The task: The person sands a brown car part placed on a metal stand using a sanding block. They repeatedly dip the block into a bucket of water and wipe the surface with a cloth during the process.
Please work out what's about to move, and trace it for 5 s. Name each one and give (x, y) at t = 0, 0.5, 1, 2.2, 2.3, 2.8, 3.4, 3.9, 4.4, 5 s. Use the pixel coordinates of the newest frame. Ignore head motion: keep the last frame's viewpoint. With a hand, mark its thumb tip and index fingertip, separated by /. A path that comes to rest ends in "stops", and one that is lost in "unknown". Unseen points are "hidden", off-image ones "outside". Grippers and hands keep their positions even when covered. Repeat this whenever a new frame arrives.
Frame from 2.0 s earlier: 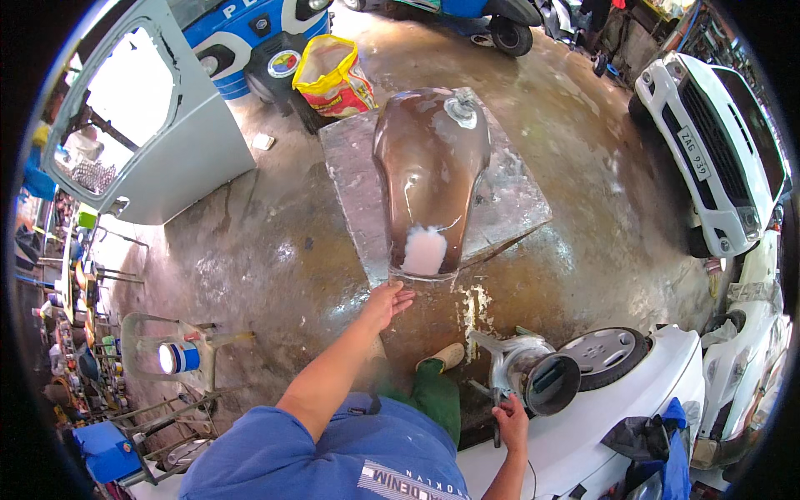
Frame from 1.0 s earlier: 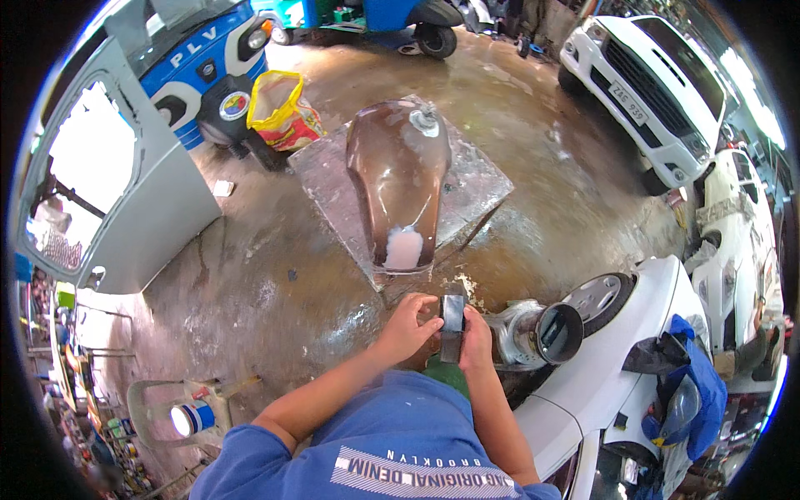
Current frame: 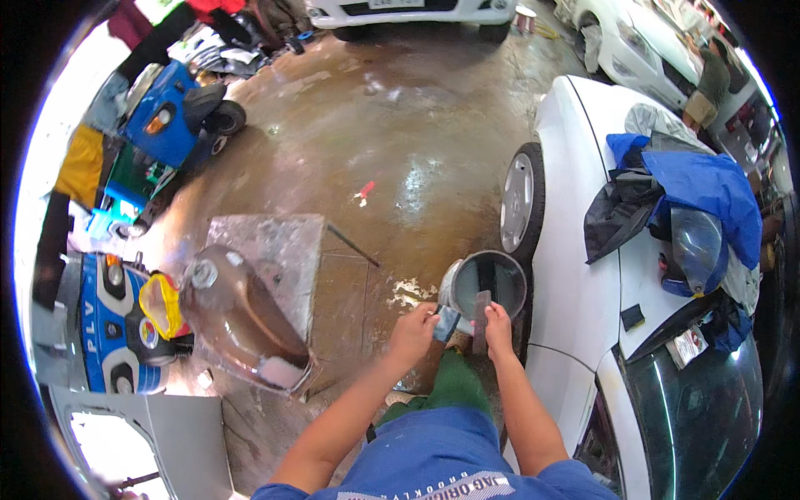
black sanding block: (481, 322) (481, 291) (498, 283) (352, 414) (354, 413) (339, 428) (362, 405) (373, 378) (378, 352) (353, 400)
dark gray sandpaper sheet: (446, 324) (468, 300) (481, 285) (321, 400) (322, 394) (307, 410) (323, 394) (336, 389) (324, 394) (341, 409)
left hand: (436, 318)/(433, 311) (465, 314)/(462, 315) (475, 289)/(478, 287) (308, 403)/(308, 399) (310, 398)/(310, 394) (312, 440)/(305, 444) (339, 409)/(299, 389) (322, 403)/(325, 388) (318, 409)/(315, 397) (336, 409)/(335, 400)
right hand: (485, 307)/(481, 301) (475, 291)/(484, 297) (500, 284)/(505, 284) (328, 413)/(317, 395) (330, 404)/(317, 388) (329, 397)/(327, 399) (330, 388)/(329, 377) (338, 375)/(345, 371) (346, 339)/(351, 340) (352, 411)/(333, 378)

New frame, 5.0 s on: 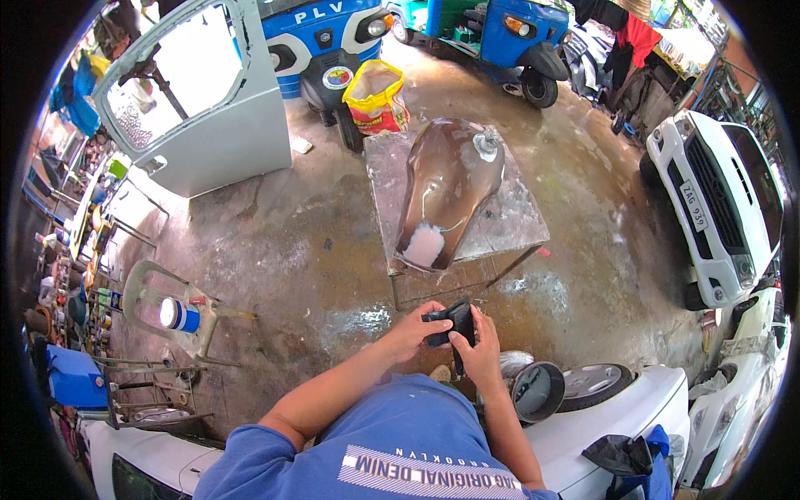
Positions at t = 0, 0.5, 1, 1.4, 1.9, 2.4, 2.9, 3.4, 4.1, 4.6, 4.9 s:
black sanding block: (461, 332) (464, 322) (464, 321) (469, 319) (495, 313) (509, 257) (495, 217) (554, 194) (555, 177) (522, 221) (514, 239)
dark gray sandpaper sheet: (444, 324) (448, 315) (451, 316) (457, 315) (486, 309) (504, 251) (494, 214) (552, 193) (553, 177) (521, 223) (514, 240)
left hand: (446, 321)/(447, 315) (445, 314)/(452, 302) (448, 313)/(455, 301) (452, 312)/(460, 302) (488, 316)/(487, 298) (503, 257)/(500, 248) (472, 232)/(463, 228) (395, 297)/(402, 293) (462, 291)/(460, 287) (506, 243)/(505, 243) (513, 248)/(507, 252)
right hand: (452, 336)/(472, 308) (452, 333)/(478, 299) (452, 332)/(477, 298) (456, 330)/(481, 296) (485, 325)/(507, 292) (505, 275)/(512, 246) (494, 233)/(495, 213) (556, 203)/(552, 189) (562, 182)/(550, 178) (530, 213)/(525, 222) (519, 229)/(514, 239)

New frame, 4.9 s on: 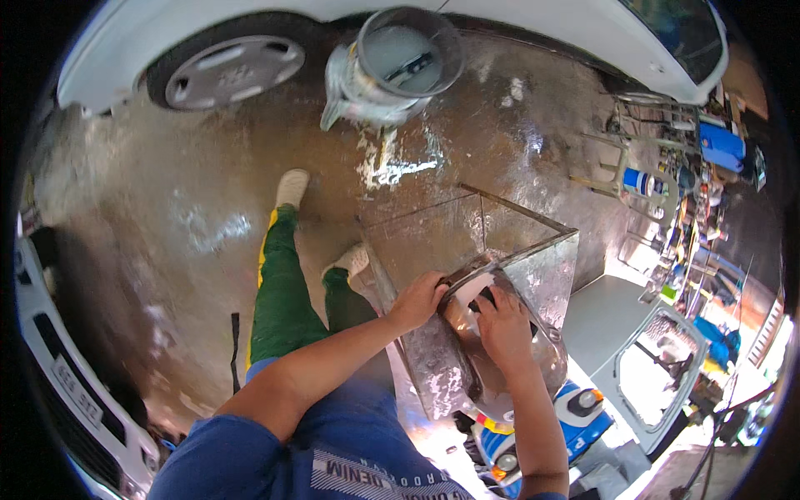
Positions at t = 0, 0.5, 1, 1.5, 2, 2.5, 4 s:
black sanding block: (484, 300) (500, 273) (504, 271) (506, 274) (501, 276) (491, 289) (493, 296)
dark gray sandpaper sheet: (482, 299) (499, 273) (502, 271) (504, 273) (500, 275) (490, 288) (492, 295)
left hand: (445, 286)/(446, 277) (463, 295)/(458, 288) (462, 296)/(460, 291) stops
right hand: (480, 316)/(481, 300) (494, 288)/(498, 278) (498, 284)/(502, 277) (505, 281)/(505, 272) (501, 284)/(503, 275) (497, 292)/(498, 282) (497, 308)/(496, 291)

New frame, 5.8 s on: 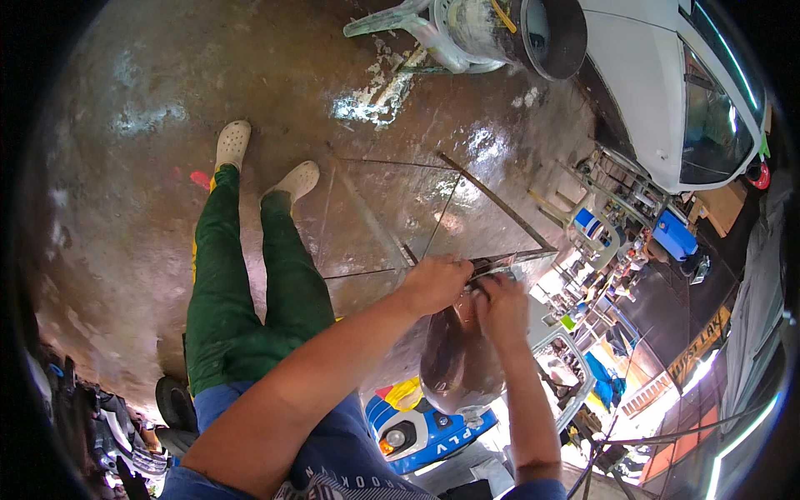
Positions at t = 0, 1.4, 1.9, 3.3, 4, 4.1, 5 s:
black sanding block: (481, 286) (495, 301) (500, 307) (504, 312) (544, 308) (537, 327) (560, 53)
dark gray sandpaper sheet: (480, 285) (493, 300) (499, 306) (503, 311) (545, 304) (538, 323) (561, 54)
left hand: (458, 281)/(459, 268) (450, 278)/(452, 264) (450, 277)/(449, 267) (446, 273)/(445, 263) (452, 276)/(452, 257) (463, 290)/(468, 265) (554, 65)/(558, 43)
right hand: (492, 289)/(494, 278) (492, 308)/(497, 292) (496, 315)/(499, 298) (501, 314)/(502, 299) (530, 313)/(541, 298) (524, 329)/(539, 316) (503, 348)/(532, 342)

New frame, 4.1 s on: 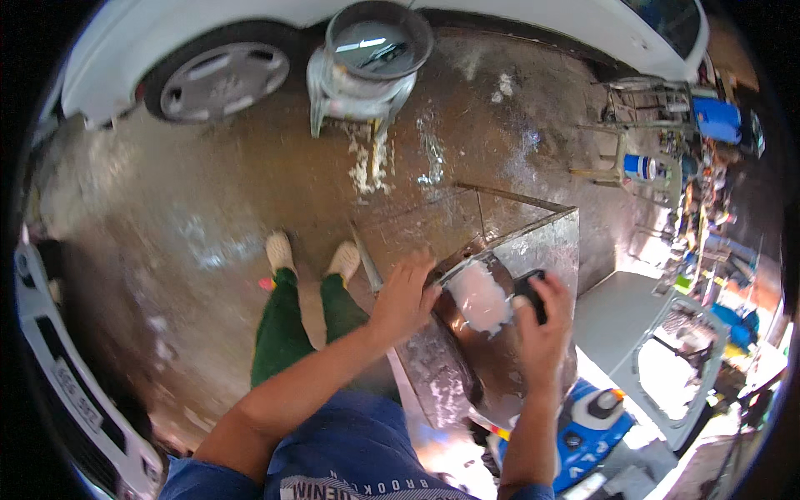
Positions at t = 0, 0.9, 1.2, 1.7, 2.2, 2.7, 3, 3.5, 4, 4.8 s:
black sanding block: (531, 295) (395, 44) (421, 106) (464, 238) (473, 262) (461, 298) (471, 302) (481, 268) (469, 304) (478, 304)
dark gray sandpaper sheet: (530, 290) (398, 43) (424, 106) (466, 239) (476, 260) (465, 297) (473, 302) (484, 267) (472, 303) (481, 303)
left hand: (434, 287)/(431, 263) (394, 58)/(391, 38) (331, 69)/(329, 66) (463, 242)/(465, 224) (476, 278)/(475, 255) (472, 301)/(470, 277) (477, 306)/(476, 281) (482, 290)/(478, 267) (476, 310)/(473, 286) (482, 302)/(477, 281)
right hand: (514, 302)/(528, 281) (529, 335)/(566, 317) (532, 347)/(557, 335) (521, 337)/(542, 322) (527, 328)/(546, 315) (526, 331)/(546, 317) stops

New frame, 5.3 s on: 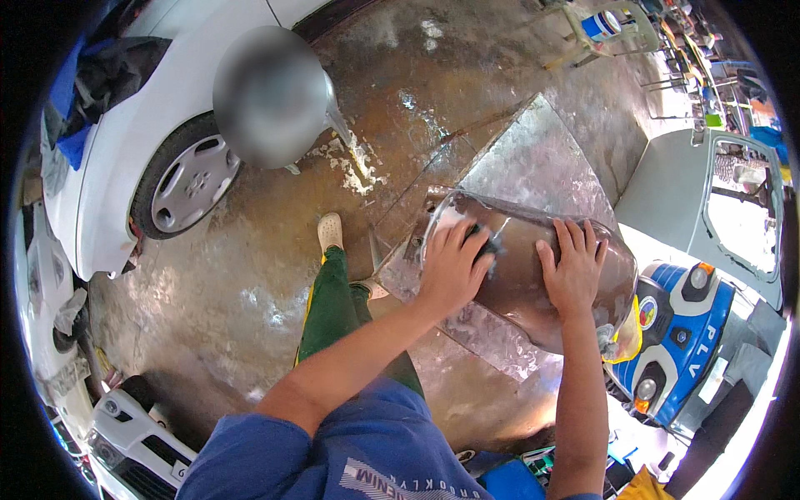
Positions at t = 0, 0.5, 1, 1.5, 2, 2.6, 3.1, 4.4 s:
black sanding block: (480, 244) (504, 205) (497, 263) (484, 279) (481, 241) (467, 255) (463, 232) (405, 317)
dark gray sandpaper sheet: (482, 242) (507, 203) (499, 262) (487, 278) (484, 238) (469, 252) (464, 230) (416, 271)
left hand: (487, 260)/(481, 231) (509, 242)/(509, 213) (504, 282)/(509, 256) (489, 295)/(497, 268) (488, 271)/(484, 241) (472, 258)/(461, 233) (469, 247)/(457, 227) (382, 257)/(384, 243)
right hand: (542, 243)/(561, 220) (542, 241)/(560, 219) (542, 244)/(560, 222) (543, 244)/(560, 223) (543, 242)/(562, 221) (544, 243)/(562, 222) (543, 242)/(562, 222) (418, 311)/(413, 308)

